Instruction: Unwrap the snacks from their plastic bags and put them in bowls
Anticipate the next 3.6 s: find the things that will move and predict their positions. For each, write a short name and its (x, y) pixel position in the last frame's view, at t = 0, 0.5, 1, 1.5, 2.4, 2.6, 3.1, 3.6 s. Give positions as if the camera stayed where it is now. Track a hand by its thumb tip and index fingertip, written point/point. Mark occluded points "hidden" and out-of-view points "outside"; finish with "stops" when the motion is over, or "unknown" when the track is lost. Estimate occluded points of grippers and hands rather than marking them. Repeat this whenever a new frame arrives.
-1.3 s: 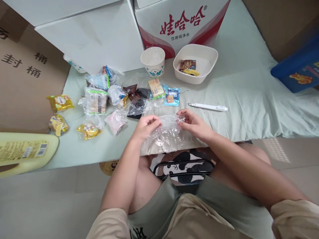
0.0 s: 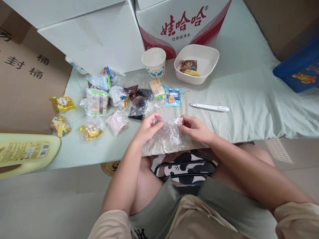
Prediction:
small clear plastic wrap: (168, 133) (171, 128) (172, 125) (169, 127) (172, 123) (175, 123) (169, 114) (139, 64)
left hand: (164, 124)/(162, 119) (165, 124)/(161, 121) (165, 122)/(161, 119) (145, 121)/(153, 123) (172, 117)/(168, 112) (173, 118)/(168, 109) (170, 114)/(162, 116) (139, 67)/(137, 67)
right hand: (177, 127)/(180, 128) (182, 119)/(184, 119) (177, 120)/(181, 122) (188, 113)/(187, 125) (179, 121)/(179, 116) (180, 122)/(182, 107) (177, 119)/(178, 118) (172, 127)/(171, 129)

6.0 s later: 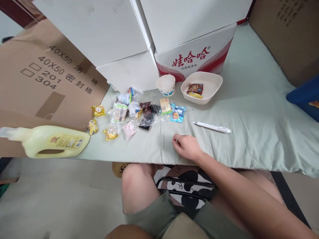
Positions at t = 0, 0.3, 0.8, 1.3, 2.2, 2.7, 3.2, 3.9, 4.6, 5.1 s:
large clear plastic wrap: (153, 118) (153, 118) (153, 117) (154, 114) (150, 109) (148, 107) (154, 106) (158, 95) (187, 116) (174, 123)
long dark brown snack packet: (147, 113) (147, 113) (147, 113) (147, 113) (147, 109) (146, 107) (154, 107) (151, 100) (180, 128) (170, 128)
right hand: (175, 141)/(175, 143) (174, 141)/(175, 143) (174, 141)/(175, 143) (174, 142)/(175, 144) (173, 141)/(175, 143) (174, 142)/(175, 144) (173, 142)/(175, 144) (173, 142)/(174, 144) (178, 130)/(177, 128) (177, 130)/(179, 123)

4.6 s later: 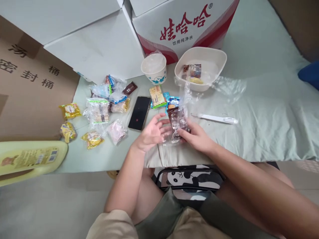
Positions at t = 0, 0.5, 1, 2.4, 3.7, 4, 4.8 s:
large clear plastic wrap: (185, 110) (170, 120) (169, 124) (166, 130) (173, 132) stops
long dark brown snack packet: (178, 123) (166, 126) (168, 131) (165, 129) (168, 133) stops
left hand: (171, 139)/(169, 116) (167, 124)/(169, 117) (166, 126)/(174, 123) (166, 123)/(164, 116) (175, 135)/(174, 122) (174, 134)/(175, 122) (172, 133)/(173, 122)
right hand: (177, 128)/(174, 125) (176, 129)/(177, 120) (174, 130)/(177, 110) (171, 140)/(168, 125) (174, 133)/(173, 130) stops

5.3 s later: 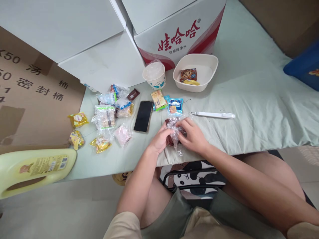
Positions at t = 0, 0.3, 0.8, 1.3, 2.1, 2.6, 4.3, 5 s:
large clear plastic wrap: (174, 131) (175, 131) (175, 132) (175, 132) (176, 135) (173, 132) (167, 132) (171, 129)
long dark brown snack packet: (170, 131) (171, 131) (171, 131) (171, 131) (173, 132) (174, 128) (163, 122) (169, 129)
left hand: (175, 131)/(176, 122) (176, 131)/(176, 123) (177, 131)/(177, 123) (178, 130)/(177, 122) (178, 130)/(177, 123) (172, 131)/(173, 119) (157, 116)/(164, 114) (169, 121)/(168, 117)
right hand: (178, 133)/(175, 129) (179, 133)/(175, 129) (178, 133)/(176, 129) (179, 133)/(176, 130) (178, 135)/(176, 124) (181, 130)/(183, 116) (182, 134)/(174, 133) (188, 124)/(186, 111)

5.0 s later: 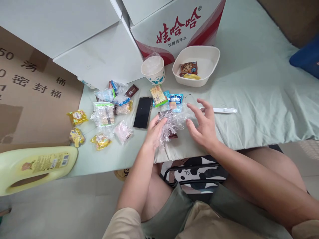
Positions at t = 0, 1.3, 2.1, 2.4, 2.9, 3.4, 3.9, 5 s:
large clear plastic wrap: (170, 125) (176, 129) (172, 118) (165, 116) (171, 116) (170, 117) (180, 123) (162, 121)
long dark brown snack packet: (168, 125) (177, 129) (172, 114) (166, 113) (171, 113) (170, 115) (181, 124) (172, 122)
white utility knife: (217, 110) (217, 110) (217, 110) (209, 120) (197, 130) (209, 117) stops
left hand: (168, 117)/(168, 113) (181, 133)/(176, 118) (176, 123)/(173, 118) (170, 120)/(168, 116) (174, 121)/(171, 116) (174, 122)/(171, 116) (180, 124)/(178, 129) (150, 116)/(160, 116)
right hand: (188, 120)/(186, 106) (176, 133)/(174, 111) (193, 115)/(191, 105) (199, 113)/(198, 111) (182, 122)/(184, 123) (200, 110)/(199, 109) (181, 122)/(177, 118) (177, 127)/(173, 118)

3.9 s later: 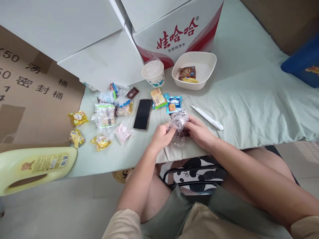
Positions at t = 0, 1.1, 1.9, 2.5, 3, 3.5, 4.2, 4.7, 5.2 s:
large clear plastic wrap: (179, 124) (162, 122) (142, 118) (152, 121) (165, 129) (176, 132) (176, 130) (177, 136) (177, 127)
long dark brown snack packet: (180, 124) (171, 122) (177, 120) (190, 70) stops
left hand: (179, 125)/(177, 130) (151, 117)/(160, 117) (124, 116)/(140, 121) (138, 114)/(148, 115) (152, 116)/(163, 117) (158, 117)/(166, 124) (156, 114)/(164, 126) (170, 123)/(169, 131) (152, 114)/(162, 128)
right hand: (180, 123)/(176, 120) (176, 127)/(172, 119) (181, 123)/(181, 118) (199, 104)/(201, 92) (180, 147)/(172, 113) (186, 119)/(179, 120) (187, 115)/(184, 123) (182, 127)/(184, 135) (189, 115)/(188, 117)

